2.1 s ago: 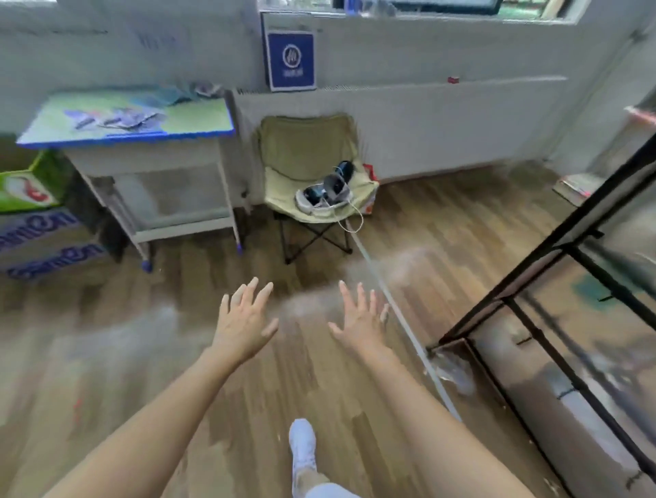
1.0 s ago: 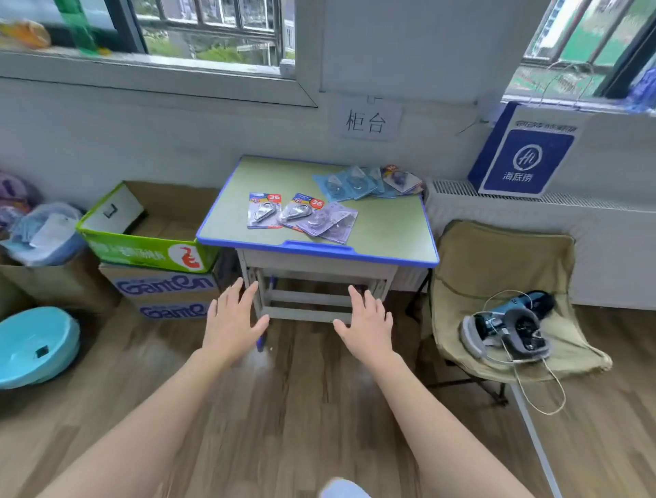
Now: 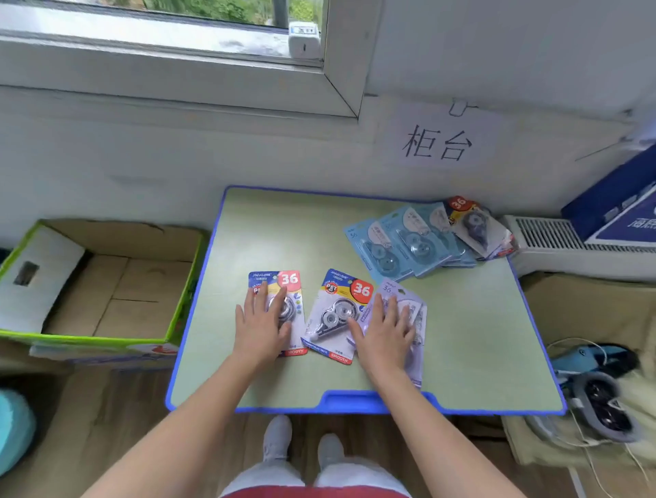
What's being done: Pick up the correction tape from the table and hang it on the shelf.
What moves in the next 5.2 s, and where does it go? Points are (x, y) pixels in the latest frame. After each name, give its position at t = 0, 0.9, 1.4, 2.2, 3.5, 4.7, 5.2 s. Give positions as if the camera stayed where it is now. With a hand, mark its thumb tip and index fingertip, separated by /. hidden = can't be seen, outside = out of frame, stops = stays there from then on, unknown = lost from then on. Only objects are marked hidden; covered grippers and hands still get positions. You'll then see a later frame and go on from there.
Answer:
blue and red correction tape pack: (277, 312) (260, 285) (267, 278) (494, 478) hidden hidden hidden
purple correction tape pack: (387, 320) (391, 324) (399, 326) outside hidden hidden hidden
left hand: (284, 316)/(281, 281) (281, 297)/(271, 267) (285, 295)/(280, 262) outside/(531, 477) unknown
right hand: (349, 314)/(381, 291) (358, 324)/(396, 295) (368, 332)/(408, 301) outside unknown

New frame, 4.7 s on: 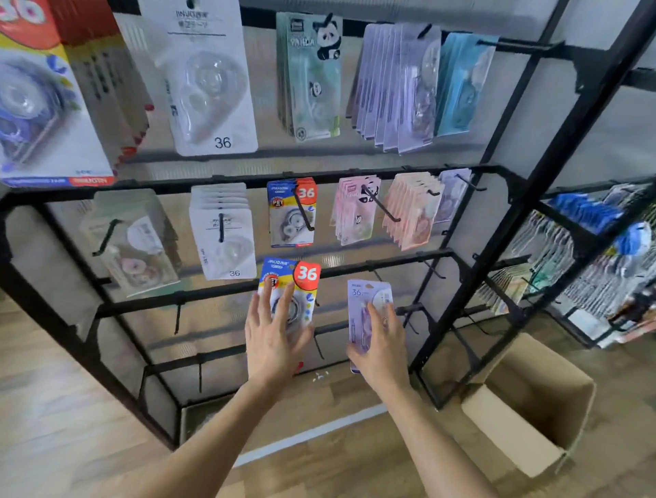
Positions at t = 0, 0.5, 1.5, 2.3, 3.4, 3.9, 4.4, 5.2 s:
blue and red correction tape pack: (286, 308) (321, 274) (302, 243) (299, 219) stops
purple correction tape pack: (370, 321) (390, 278) (379, 261) (392, 257) (520, 207) (495, 194) (479, 187) (483, 198)
left hand: (308, 324)/(291, 284) (349, 280)/(318, 253) (322, 249)/(296, 216) (334, 266)/(320, 227) (408, 202)/(394, 177) (401, 205)/(389, 182) (399, 200)/(389, 173) (399, 323)/(384, 283)
right hand: (347, 341)/(369, 301) (362, 307)/(367, 268) (353, 292)/(361, 255) (368, 285)/(385, 252) (468, 241)/(482, 209) (453, 226)/(462, 197) (439, 220)/(449, 189) (417, 309)/(410, 276)

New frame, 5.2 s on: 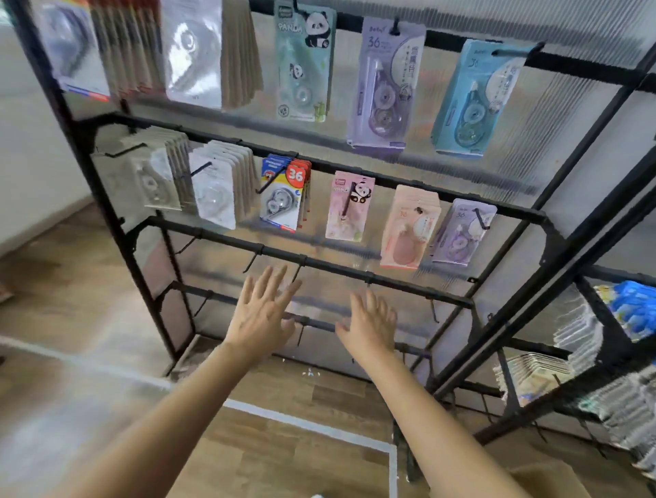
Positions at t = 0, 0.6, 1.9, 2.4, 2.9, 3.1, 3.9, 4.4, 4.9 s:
left hand: (297, 314)/(300, 270) outside unknown
right hand: (338, 318)/(352, 286) outside outside outside unknown

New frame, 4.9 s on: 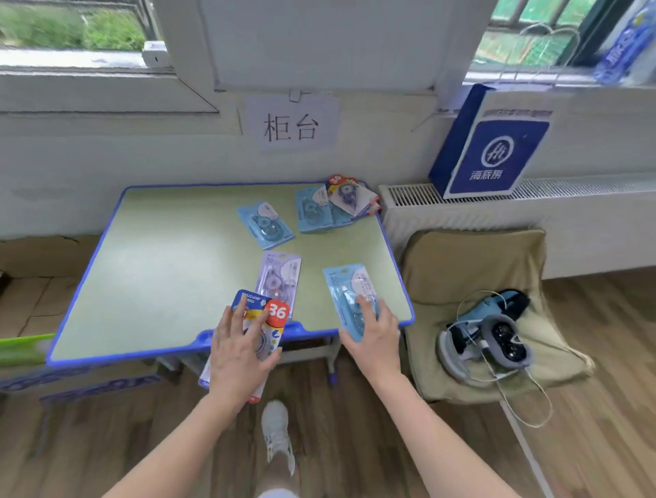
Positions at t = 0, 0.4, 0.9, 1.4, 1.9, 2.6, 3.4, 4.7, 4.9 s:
blue and red correction tape pack: (249, 344) (320, 430) outside outside hidden hidden hidden hidden hidden
light blue correction tape pack: (353, 300) (448, 426) outside hidden hidden hidden hidden hidden hidden
left hand: (278, 350)/(266, 311) (360, 439)/(353, 386) outside unknown
right hand: (340, 330)/(361, 296) (423, 455)/(459, 417) outside unknown

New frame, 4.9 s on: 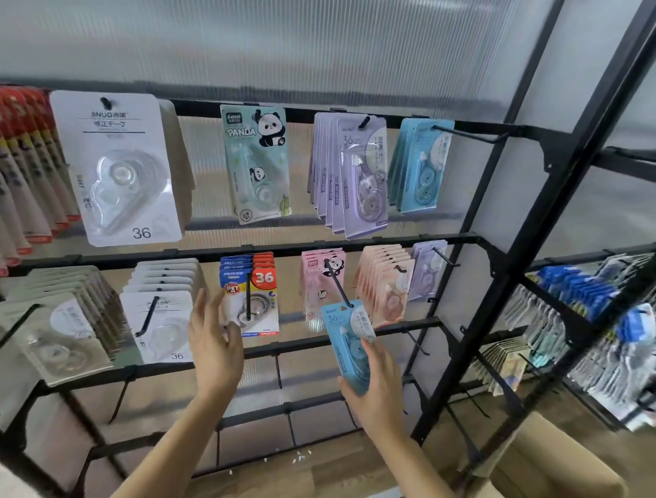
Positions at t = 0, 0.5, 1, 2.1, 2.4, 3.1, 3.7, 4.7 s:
light blue correction tape pack: (352, 344) (425, 332) (486, 233) (515, 187) (487, 187) (436, 167) (440, 167) hidden
left hand: (228, 322)/(222, 289) (349, 295)/(350, 265) (376, 274)/(367, 248) (373, 279)/(359, 257) (371, 280)/(357, 258) (367, 274)/(351, 259) (346, 331)/(331, 292) unknown
right hand: (336, 379)/(357, 334) (404, 366)/(433, 330) (452, 269)/(495, 230) (479, 226)/(512, 192) (453, 221)/(479, 191) (403, 210)/(434, 174) (367, 343)/(375, 297) unknown

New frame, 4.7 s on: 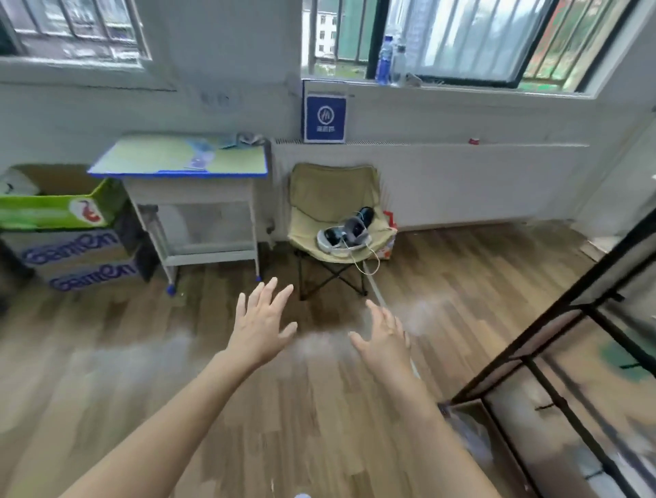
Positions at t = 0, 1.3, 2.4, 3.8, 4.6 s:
purple correction tape pack: (201, 159) (201, 159) (198, 155) (187, 167) (296, 240)
red and white pack with blue correction tape: (249, 139) (249, 139) (245, 136) (243, 173) (349, 283)
left hand: (295, 316)/(289, 278) (201, 149)/(195, 136) (213, 151)/(207, 163) (206, 175)/(215, 170) (312, 256)/(326, 252)
right hand: (351, 329)/(369, 297) (233, 147)/(242, 136) (242, 146)/(247, 134) (229, 181)/(250, 172) (325, 280)/(360, 281)

